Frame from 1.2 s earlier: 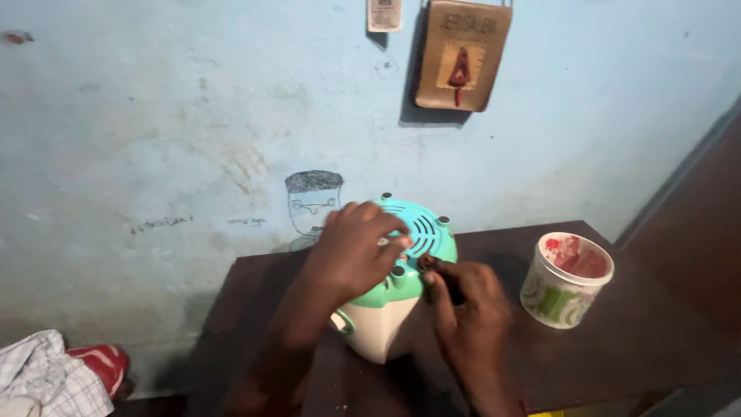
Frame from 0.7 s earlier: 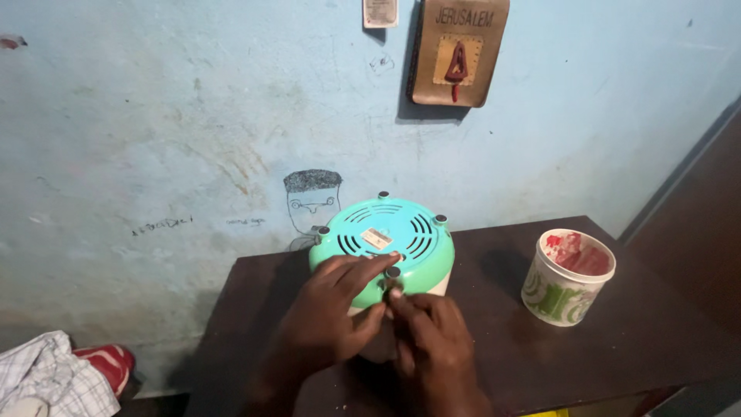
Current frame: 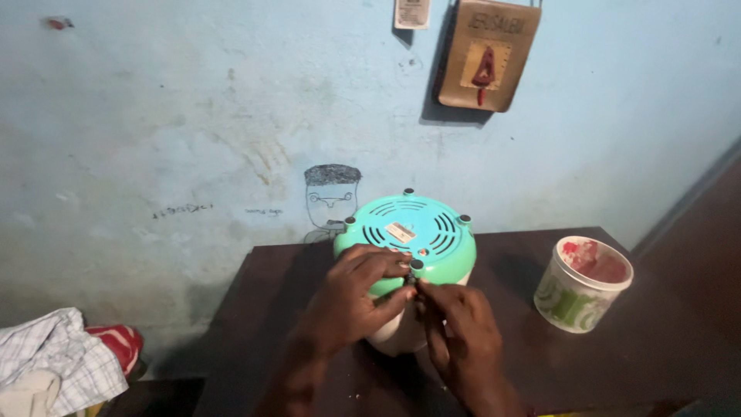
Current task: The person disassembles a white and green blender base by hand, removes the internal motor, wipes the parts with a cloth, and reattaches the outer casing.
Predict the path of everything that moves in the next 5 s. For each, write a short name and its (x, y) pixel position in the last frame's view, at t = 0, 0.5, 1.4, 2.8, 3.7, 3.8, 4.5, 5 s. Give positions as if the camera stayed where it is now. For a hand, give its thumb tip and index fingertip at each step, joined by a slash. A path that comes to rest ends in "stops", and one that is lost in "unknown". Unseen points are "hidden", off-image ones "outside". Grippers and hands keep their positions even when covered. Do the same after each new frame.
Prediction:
white and green blender base: (404, 264) (419, 261) (420, 262) (414, 264) stops
dark patterned cloth: (413, 285) (417, 284) (411, 265) (433, 273) (435, 279) (438, 281) (433, 286) (430, 274)
left hand: (407, 294)/(405, 269) (412, 271)/(412, 263) (411, 233)/(406, 232) (428, 271)/(441, 241) (427, 261)/(412, 253) (427, 260)/(410, 255) (425, 265)/(408, 259) (422, 254)/(402, 251)
right hand: (423, 308)/(420, 281) (426, 329)/(421, 293) (425, 315)/(421, 285) (460, 291)/(457, 276) (440, 300)/(445, 289) (442, 303)/(446, 290) (440, 311)/(441, 296) (439, 309)/(440, 289)

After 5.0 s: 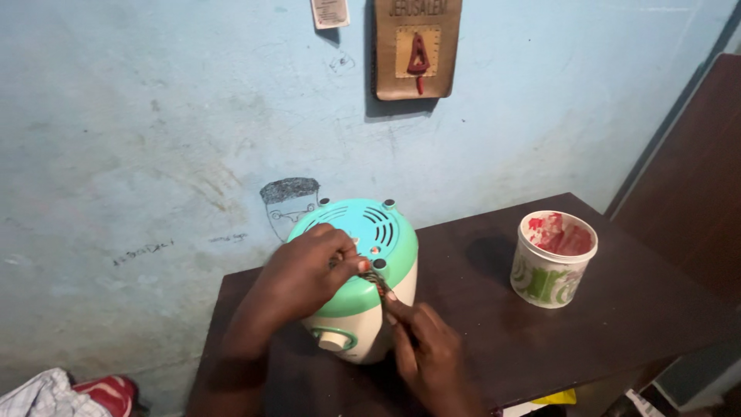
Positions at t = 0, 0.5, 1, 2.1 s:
dark patterned cloth: (377, 283) (376, 273) (395, 298) (377, 304)
left hand: (364, 264)/(346, 264) (362, 253)/(346, 256) (369, 258)/(351, 256) (352, 273)/(367, 259)
right hand: (393, 317)/(390, 297) (395, 303)/(392, 285) (413, 334)/(415, 298) (391, 315)/(383, 295)

